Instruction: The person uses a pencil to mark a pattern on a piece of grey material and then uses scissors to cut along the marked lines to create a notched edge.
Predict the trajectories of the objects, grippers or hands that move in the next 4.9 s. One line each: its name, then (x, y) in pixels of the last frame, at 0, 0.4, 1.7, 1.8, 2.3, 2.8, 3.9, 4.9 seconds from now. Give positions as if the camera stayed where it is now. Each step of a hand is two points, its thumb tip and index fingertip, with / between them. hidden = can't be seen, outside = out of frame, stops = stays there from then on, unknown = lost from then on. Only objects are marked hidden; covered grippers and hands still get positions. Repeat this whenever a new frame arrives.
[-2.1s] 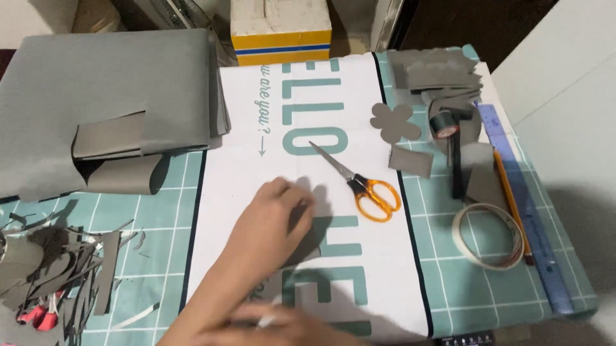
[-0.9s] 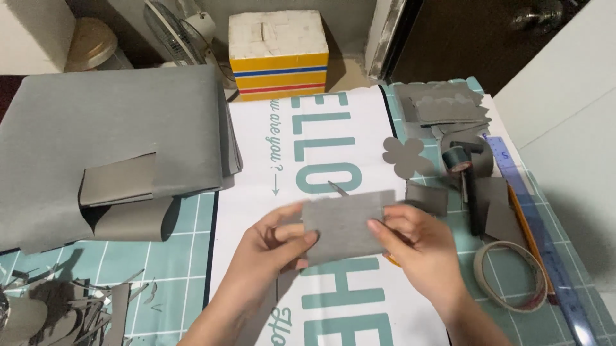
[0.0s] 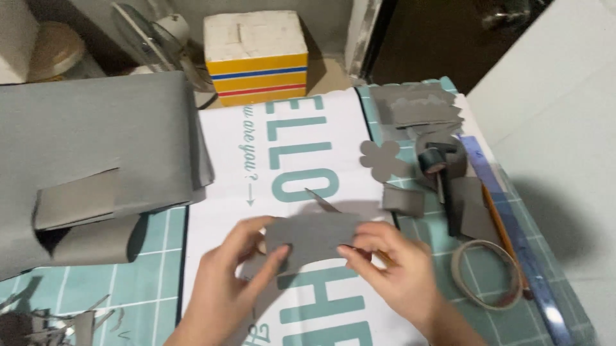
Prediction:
grey textured fabric rectangle: (310, 240) (297, 252) (300, 258) (300, 258) (302, 250) (294, 240) (301, 217) (302, 218)
smooth grey rectangular piece: (477, 221) (477, 221) (476, 208) (454, 218) (331, 257) (298, 268) (305, 248) (304, 249)
left hand: (282, 252)/(278, 228) (294, 267)/(265, 211) (297, 290)/(288, 232) (304, 290)/(291, 227) (295, 259)/(289, 262) (270, 282)/(261, 253) (278, 246)/(283, 235) (272, 240)/(282, 257)
right hand: (344, 253)/(358, 239) (497, 217)/(491, 199) (480, 179)/(485, 176) (453, 187)/(460, 180) (330, 254)/(334, 224) (316, 261)/(322, 232) (331, 244)/(339, 257) (338, 241)/(348, 251)

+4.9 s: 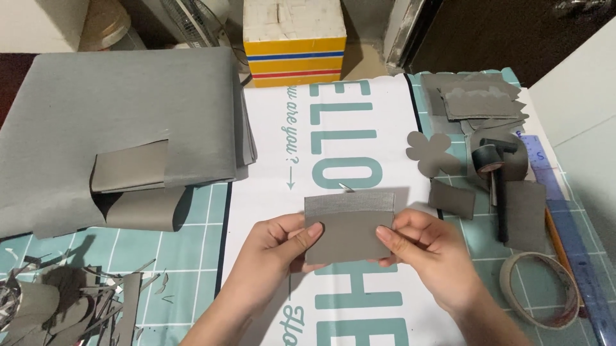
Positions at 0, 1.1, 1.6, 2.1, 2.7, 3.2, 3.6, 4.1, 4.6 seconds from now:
orange pencil: (558, 246) (558, 246) (558, 246) (558, 246) (578, 266) outside (447, 243) (424, 240) (425, 236)
grey textured fabric rectangle: (349, 206) (343, 211) (337, 248) (346, 251) (346, 251) (341, 253) (359, 267) (342, 251) (348, 262)
smooth grey rectangular piece: (348, 237) (342, 243) (335, 254) (328, 255) (264, 223) (258, 231) stops
left hand: (320, 225)/(329, 243) (313, 227)/(320, 242) (315, 245)/(312, 216) (326, 247)/(323, 245) (248, 220)/(255, 209) (331, 293)/(333, 258) (369, 316)/(360, 272) (362, 297)/(363, 274) (338, 289)/(339, 252)
right hand: (383, 233)/(392, 245) (373, 240)/(380, 245) (385, 255)/(392, 244) (550, 191)/(545, 196) (563, 225)/(567, 228) outside (379, 227)/(364, 225) (352, 211)/(365, 248) (358, 208)/(368, 239)

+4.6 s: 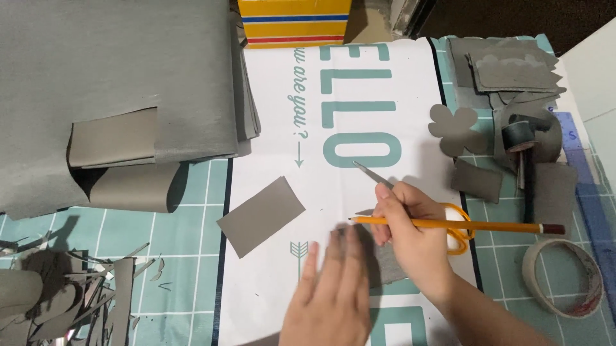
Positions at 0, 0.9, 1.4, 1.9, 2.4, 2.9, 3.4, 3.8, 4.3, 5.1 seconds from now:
orange pencil: (458, 225) (430, 241) (430, 241) (440, 244) (449, 235) (442, 235) (443, 231) (446, 234) (445, 239) (501, 215)
grey textured fabric rectangle: (377, 258) (341, 239) (352, 232) stops
left hand: (357, 283)/(357, 240) (367, 283)/(366, 257) (366, 278)/(366, 256) (366, 277)/(367, 256) (371, 281)/(370, 262) stops
right hand: (381, 191)/(390, 226) (345, 217)/(375, 243) (345, 217)/(373, 244) (357, 213)/(387, 239) (364, 210)/(396, 236) (360, 209)/(393, 234) (360, 206)/(391, 232) (362, 203)/(390, 230) (361, 204)/(389, 235) (408, 188)/(427, 220)

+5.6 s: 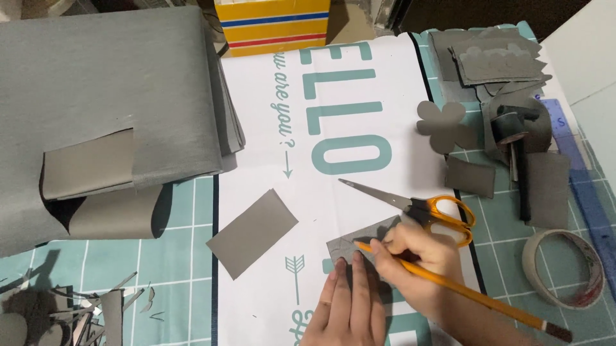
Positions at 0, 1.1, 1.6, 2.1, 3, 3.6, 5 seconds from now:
orange pencil: (460, 289) (459, 296) (466, 293) (487, 286) (486, 261) (491, 266) (501, 268)
grey textured fabric rectangle: (369, 252) (369, 252) (369, 252) (369, 252) (361, 264) stops
left hand: (373, 287)/(369, 271) (372, 286)/(367, 270) (376, 283)/(368, 274) (376, 287)/(370, 270) (390, 294)/(386, 277) (388, 298)/(387, 278) (399, 279)/(383, 294)
right hand: (375, 243)/(402, 264) (374, 241)/(393, 269) (390, 233)/(406, 264) (410, 239)/(420, 255) (389, 224)/(422, 256) (400, 217)/(414, 253) (408, 223)/(438, 252)

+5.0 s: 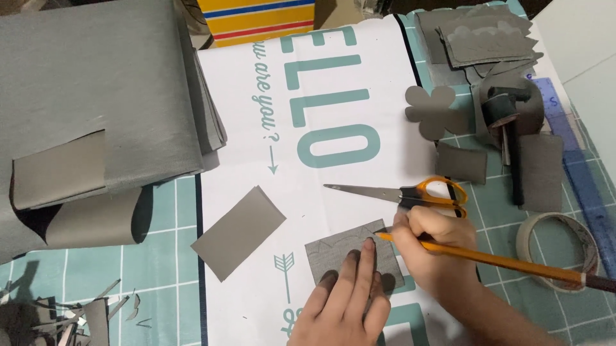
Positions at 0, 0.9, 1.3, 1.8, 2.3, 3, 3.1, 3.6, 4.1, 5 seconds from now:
orange-handled scissors: (407, 197) (407, 197) (407, 197) (407, 197) (407, 197) (407, 197) (407, 197) (407, 197) (407, 197) (420, 204)
orange pencil: (493, 259) (504, 262) (513, 263) (516, 265) (518, 266) outside outside outside (607, 206) (607, 206)
grey textured fabric rectangle: (351, 260) (351, 260) (351, 260) (351, 260) (351, 260) (351, 260) (351, 260) (357, 269) (372, 301) (375, 314)
left hand: (388, 276)/(371, 293) (389, 280)/(372, 293) (390, 278)/(374, 295) (393, 278)/(377, 292) (392, 277)/(378, 291) (345, 261)/(325, 236) (356, 280)/(320, 227) (341, 286)/(336, 250) (227, 237)/(233, 215) (360, 300)/(343, 275)
right hand: (397, 216)/(427, 246) (407, 213)/(438, 246) (409, 216)/(436, 247) (407, 213)/(434, 246) (412, 215)/(439, 247) (579, 160)/(602, 157) outside (611, 175)/(584, 160) (611, 166)/(588, 145) (450, 230)/(454, 219)

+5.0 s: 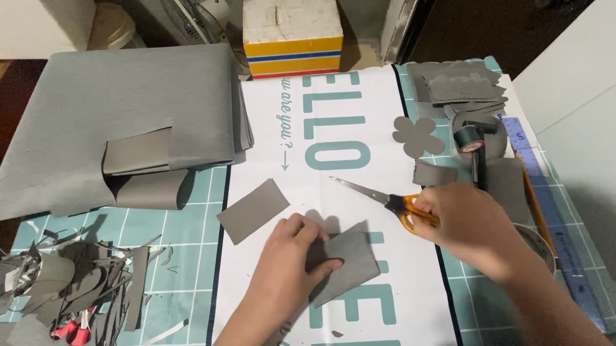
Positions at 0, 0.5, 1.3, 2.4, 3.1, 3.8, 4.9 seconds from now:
orange-handled scissors: (397, 204) (458, 188) (476, 194) (379, 256) (381, 262) (386, 275) (390, 290)
grey textured fabric rectangle: (342, 263) (357, 282) (340, 193) (312, 200) (311, 201) (309, 189) (308, 176)
left hand: (337, 264)/(325, 243) (357, 275)/(351, 217) (338, 236)/(337, 197) (344, 223)/(337, 215) (343, 224)/(336, 218) (336, 216)/(337, 238) (324, 211)/(323, 225)
right hand: (414, 219)/(421, 214) (433, 225)/(434, 222) (384, 213)/(414, 216) (365, 284)/(376, 295) (374, 279)/(379, 296) (375, 303)/(391, 308) (391, 295)/(386, 302)

